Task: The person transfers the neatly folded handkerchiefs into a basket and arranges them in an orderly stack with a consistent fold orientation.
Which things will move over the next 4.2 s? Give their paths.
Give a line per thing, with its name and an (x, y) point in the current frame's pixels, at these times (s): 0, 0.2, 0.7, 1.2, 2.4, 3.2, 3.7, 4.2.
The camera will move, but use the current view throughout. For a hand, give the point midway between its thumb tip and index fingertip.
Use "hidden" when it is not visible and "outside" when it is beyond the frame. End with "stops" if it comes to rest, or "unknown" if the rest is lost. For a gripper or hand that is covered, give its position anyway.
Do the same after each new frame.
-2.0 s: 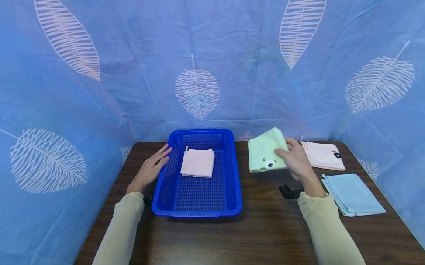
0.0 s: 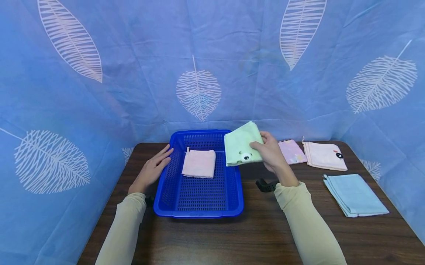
light green folded handkerchief with a cartoon face: (243, 145) (240, 145) (233, 146) (225, 146) (212, 143) (204, 142) (199, 142) (199, 146)
right hand: (258, 137) (256, 137) (247, 138) (240, 139) (226, 137) (219, 137) (216, 136) (215, 140)

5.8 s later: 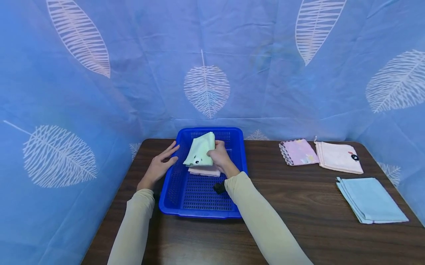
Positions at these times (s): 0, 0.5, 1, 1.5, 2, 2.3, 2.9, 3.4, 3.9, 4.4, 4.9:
right hand: (214, 148) (215, 150) (222, 152) (226, 148) (225, 149) (223, 148) (211, 147) (208, 143) (206, 139) (215, 134) unknown

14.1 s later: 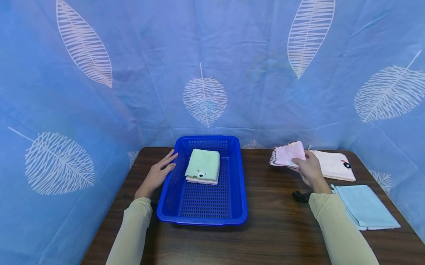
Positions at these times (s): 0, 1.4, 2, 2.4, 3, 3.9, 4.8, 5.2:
pink folded handkerchief with dark stitched trim: (288, 155) (279, 147) (272, 144) (266, 142) (251, 141) (230, 141) (218, 142) (212, 142)
right hand: (302, 154) (295, 146) (287, 143) (280, 141) (263, 140) (242, 140) (229, 140) (224, 141)

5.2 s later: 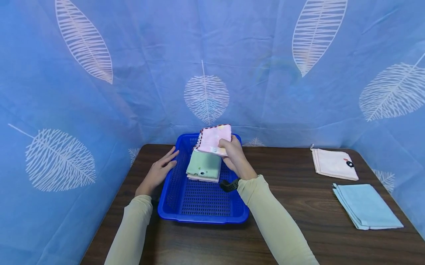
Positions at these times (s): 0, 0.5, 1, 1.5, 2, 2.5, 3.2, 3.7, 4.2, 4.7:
pink folded handkerchief with dark stitched trim: (214, 140) (209, 142) (206, 148) (206, 148) (202, 150) (200, 152) (201, 157) (202, 159) stops
right hand: (225, 139) (222, 141) (219, 146) (219, 146) (216, 149) (212, 152) (212, 154) (215, 154) (220, 153) (221, 156)

